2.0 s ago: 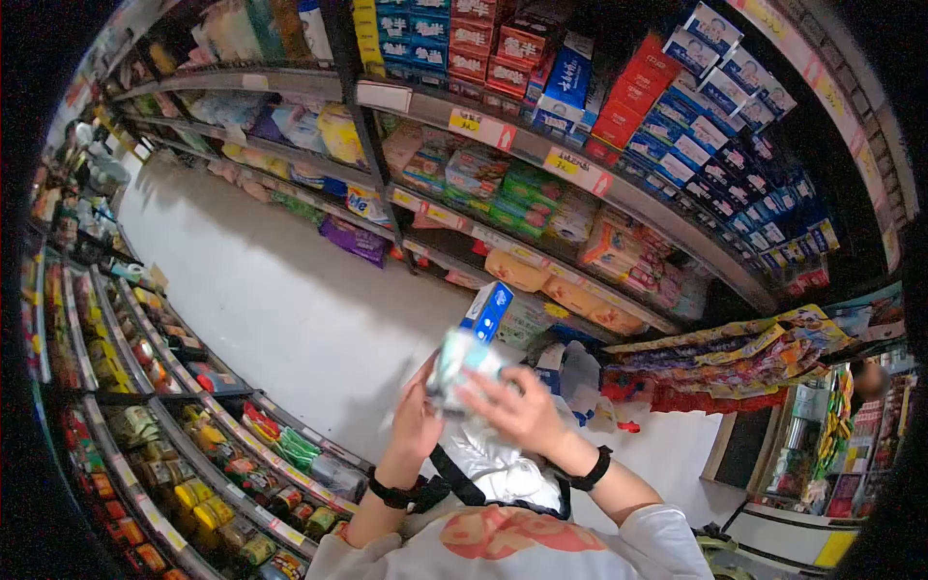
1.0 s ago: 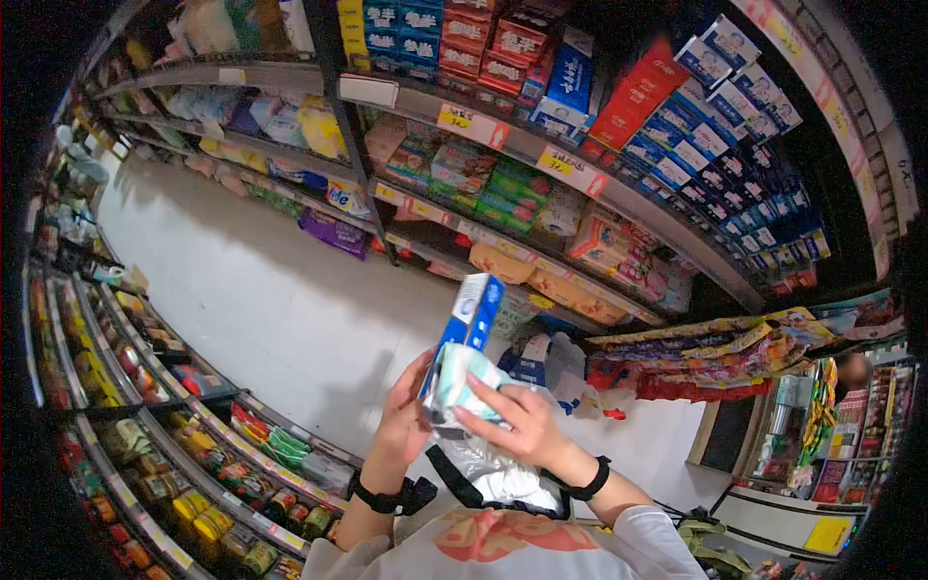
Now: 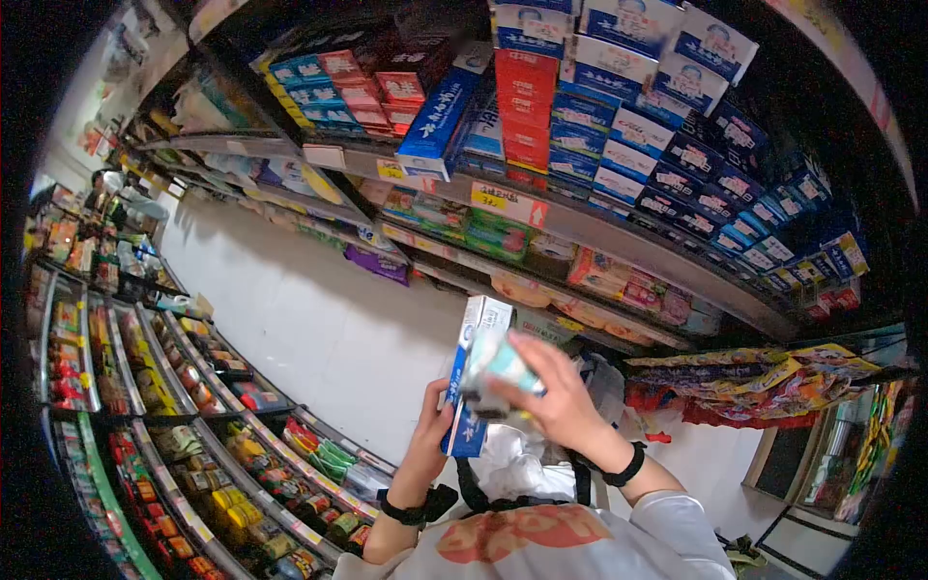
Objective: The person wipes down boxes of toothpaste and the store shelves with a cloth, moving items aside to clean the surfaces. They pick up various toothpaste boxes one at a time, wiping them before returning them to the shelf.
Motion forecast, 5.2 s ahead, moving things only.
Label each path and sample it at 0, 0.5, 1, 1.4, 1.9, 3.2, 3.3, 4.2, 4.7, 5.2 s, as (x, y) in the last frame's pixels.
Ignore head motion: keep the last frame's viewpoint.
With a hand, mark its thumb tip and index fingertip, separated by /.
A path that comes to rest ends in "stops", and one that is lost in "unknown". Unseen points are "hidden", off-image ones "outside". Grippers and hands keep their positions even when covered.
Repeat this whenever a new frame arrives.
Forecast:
green and white patterned cloth: (503, 374) (501, 381) (483, 390) (508, 383) (493, 426) (493, 328) (502, 307) (465, 381) (472, 408) (450, 432)
blue and white toothpaste box: (473, 376) (484, 353) (470, 349) (487, 338) (467, 352) (470, 381) (476, 375) (423, 377) (413, 370) (460, 372)
left hand: (441, 402)/(451, 378) (454, 390)/(455, 365) (438, 391)/(448, 367) (471, 384)/(475, 352) (441, 392)/(477, 373) (449, 399)/(450, 369) (453, 401)/(457, 370) (426, 399)/(435, 379) (420, 399)/(427, 385) (435, 405)/(444, 388)
right hand: (523, 402)/(489, 383) (524, 407)/(499, 378) (502, 414)/(467, 405) (535, 404)/(505, 383) (521, 444)/(483, 446) (518, 357)/(483, 337) (527, 342)/(492, 313) (487, 405)/(456, 392) (494, 431)/(461, 427) (489, 454)/(449, 456)

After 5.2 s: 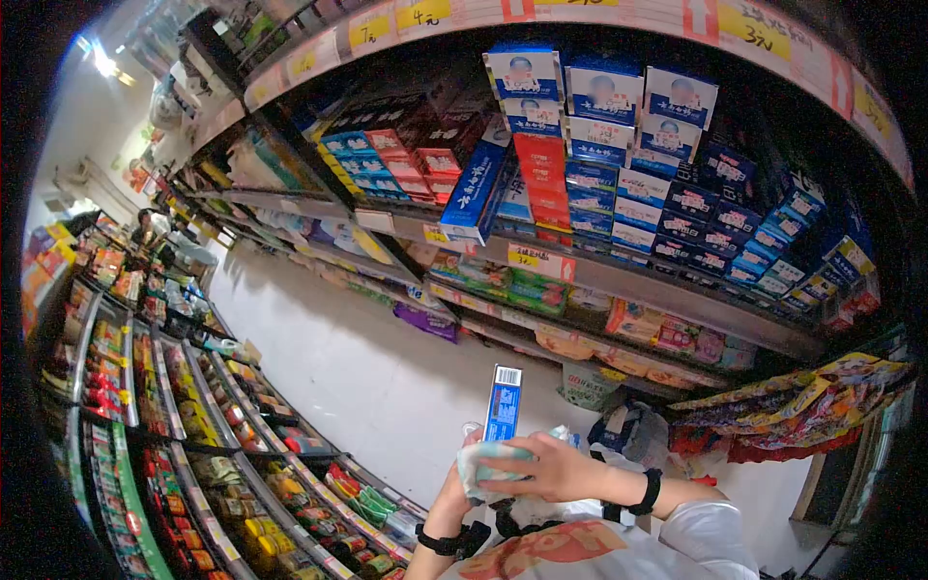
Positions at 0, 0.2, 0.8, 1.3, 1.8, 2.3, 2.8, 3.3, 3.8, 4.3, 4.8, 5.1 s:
green and white patterned cloth: (489, 468) (522, 397) (535, 368) (589, 391) (586, 403) (612, 406) (633, 412) (626, 402) (640, 419) (553, 433) (497, 373) (460, 440)
blue and white toothpaste box: (502, 418) (505, 441) (508, 425) (520, 448) (493, 439) (374, 230) (442, 118) (435, 127) stops
blue and white toothpaste box: (477, 188) (477, 188) (477, 188) (477, 188) (477, 188) (477, 188) (477, 188) (477, 188) (476, 194) (452, 344) (463, 407) (480, 382)
left hand: (477, 447)/(486, 433) (480, 443)/(497, 429) (484, 442)/(486, 426) (494, 466)/(502, 444) (464, 471)/(461, 433) (366, 283)/(348, 230) (436, 129)/(412, 92) (399, 238)/(411, 234) (431, 220)/(474, 212) (403, 395)/(447, 374) (433, 446)/(448, 412) (434, 416)/(449, 391)
right hand: (524, 490)/(486, 490) (548, 419)/(509, 400) (554, 403)/(521, 381) (609, 401)/(583, 378) (602, 417)/(581, 386) (623, 428)/(617, 394) (633, 436)/(640, 399) (625, 417)/(633, 386) (639, 441)/(645, 407) (573, 460)/(548, 451) (508, 408)/(487, 384) (490, 458)/(450, 453)

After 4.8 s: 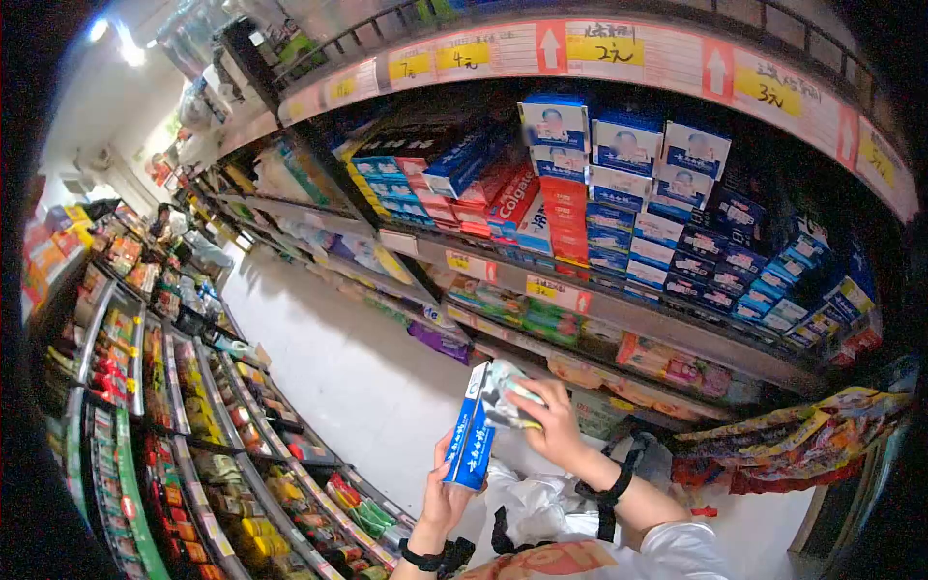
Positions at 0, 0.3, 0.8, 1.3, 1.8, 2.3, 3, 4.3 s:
green and white patterned cloth: (509, 397) (470, 459) (502, 453) (492, 467) (490, 464) (506, 443) (513, 383) (490, 362)
blue and white toothpaste box: (474, 428) (492, 405) (511, 395) (485, 396) (494, 407) (491, 417) (489, 438) (478, 421)
left hand: (443, 463)/(459, 431) (445, 434)/(461, 411) (469, 436)/(479, 413) (471, 460)/(480, 440) (459, 457)/(476, 444) (456, 462)/(460, 438) (472, 470)/(468, 448) (455, 439)/(463, 424)
right hand: (518, 431)/(499, 407) (498, 477)/(459, 470) (525, 475)/(493, 458) (516, 485)/(478, 479) (515, 489)/(477, 478) (529, 466)/(496, 458) (538, 415)/(505, 389) (513, 390)/(479, 362)

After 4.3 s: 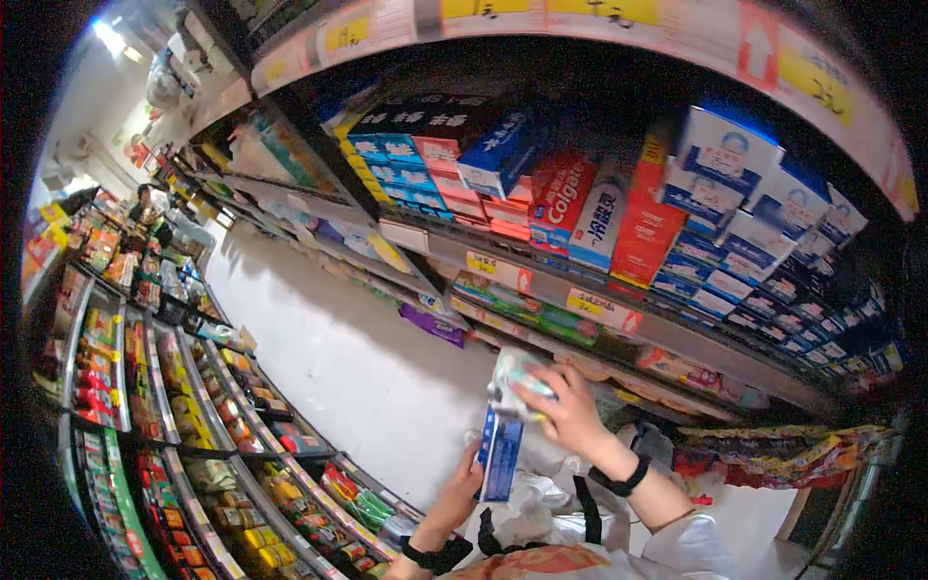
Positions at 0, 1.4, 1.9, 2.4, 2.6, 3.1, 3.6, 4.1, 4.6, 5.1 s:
green and white patterned cloth: (521, 384) (561, 479) (494, 502) (483, 443) (438, 503) (491, 438) (446, 464) (485, 453) (444, 456) (446, 456)
blue and white toothpaste box: (502, 442) (554, 442) (506, 443) (479, 470) (456, 439) (435, 484) (415, 508) (391, 471) (347, 455) (360, 463)
left hand: (480, 466)/(483, 442) (540, 485)/(537, 452) (492, 479)/(496, 458) (459, 476)/(473, 464) (431, 457)/(449, 449) (404, 503)/(425, 467) (378, 530)/(418, 492) (350, 491)/(394, 460) (362, 455)/(355, 441) (371, 462)/(370, 448)
right hand: (544, 413)/(511, 388) (585, 506)/(566, 487) (509, 530)/(472, 518) (498, 487)/(459, 455) (457, 531)/(412, 511) (497, 472)/(480, 426) (469, 496)/(432, 463) (501, 491)/(477, 453) (452, 493)/(436, 452) (456, 494)/(438, 458)

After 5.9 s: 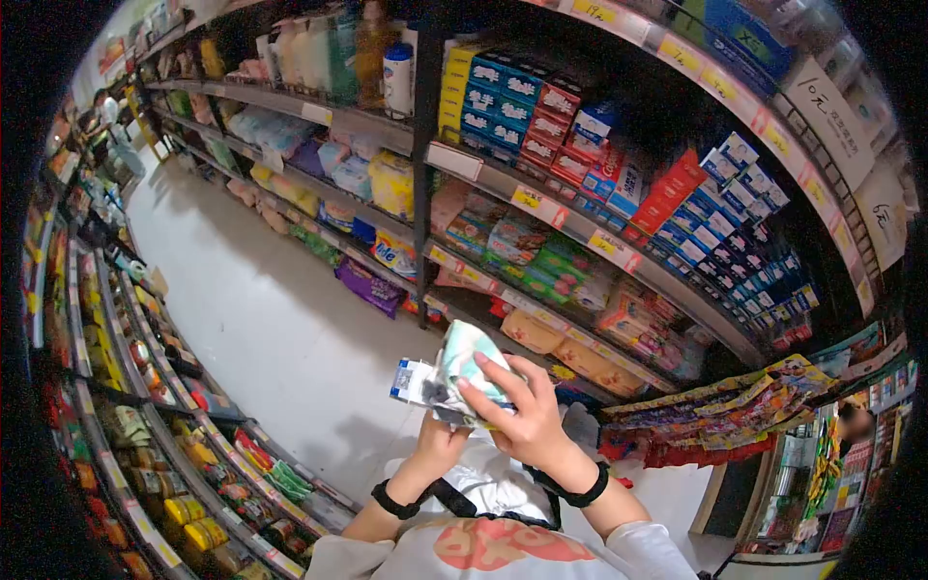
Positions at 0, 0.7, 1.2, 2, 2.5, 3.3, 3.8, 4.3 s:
green and white patterned cloth: (471, 373) (584, 349) (649, 137) (634, 185) stops
blue and white toothpaste box: (435, 389) (383, 379) (404, 394) (426, 376) (606, 384) (820, 385) (829, 359) (821, 345)
left hand: (466, 425)/(464, 387) (391, 395)/(374, 371) (409, 413)/(395, 390) (416, 389)/(430, 376) (587, 379)/(601, 382) (668, 375)/(663, 379) (679, 372)/(672, 373) (680, 378)/(671, 377)
right hand: (497, 412)/(464, 384) (595, 345)/(599, 325) (635, 175)/(647, 141) (513, 439)/(505, 402) (607, 443)/(618, 422) (811, 428)/(828, 423) (825, 392)/(838, 379) (814, 373)/(831, 350)

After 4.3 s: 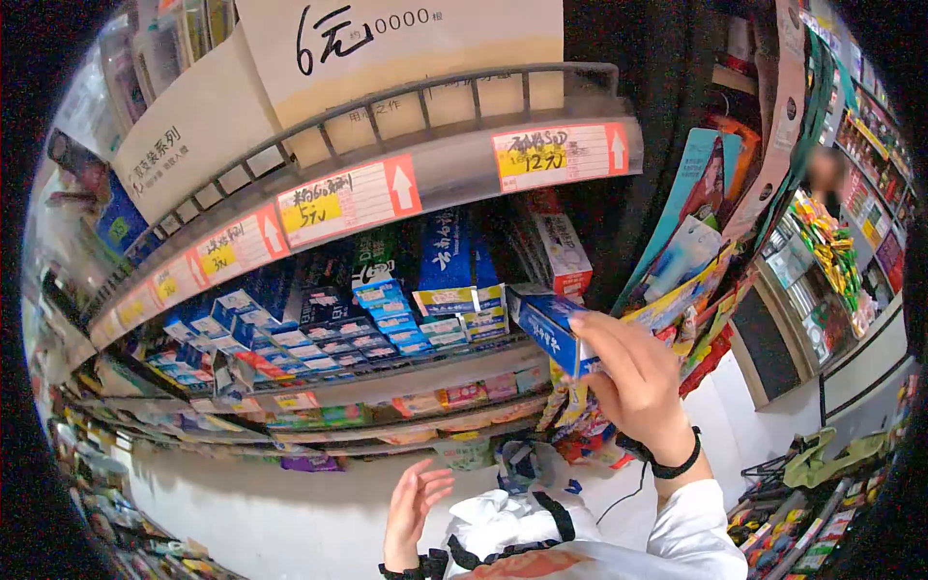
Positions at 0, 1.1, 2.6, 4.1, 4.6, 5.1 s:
blue and white toothpaste box: (554, 328) (530, 311) (522, 295) (522, 301) (521, 277) (521, 277)
dark blue toothpaste box with yellow end: (447, 264) (447, 264) (447, 264) (447, 264) (445, 262) (465, 259)
left hand: (412, 475)/(430, 462) (418, 470)/(434, 459) (415, 474)/(432, 468) (427, 466)/(438, 459) (474, 371)/(404, 310) (478, 351)/(435, 303)
right hand: (587, 370)/(578, 322) (554, 342)/(537, 299) (497, 377)/(535, 312) (498, 384)/(530, 328) (514, 354)/(531, 278) (487, 352)/(511, 276)

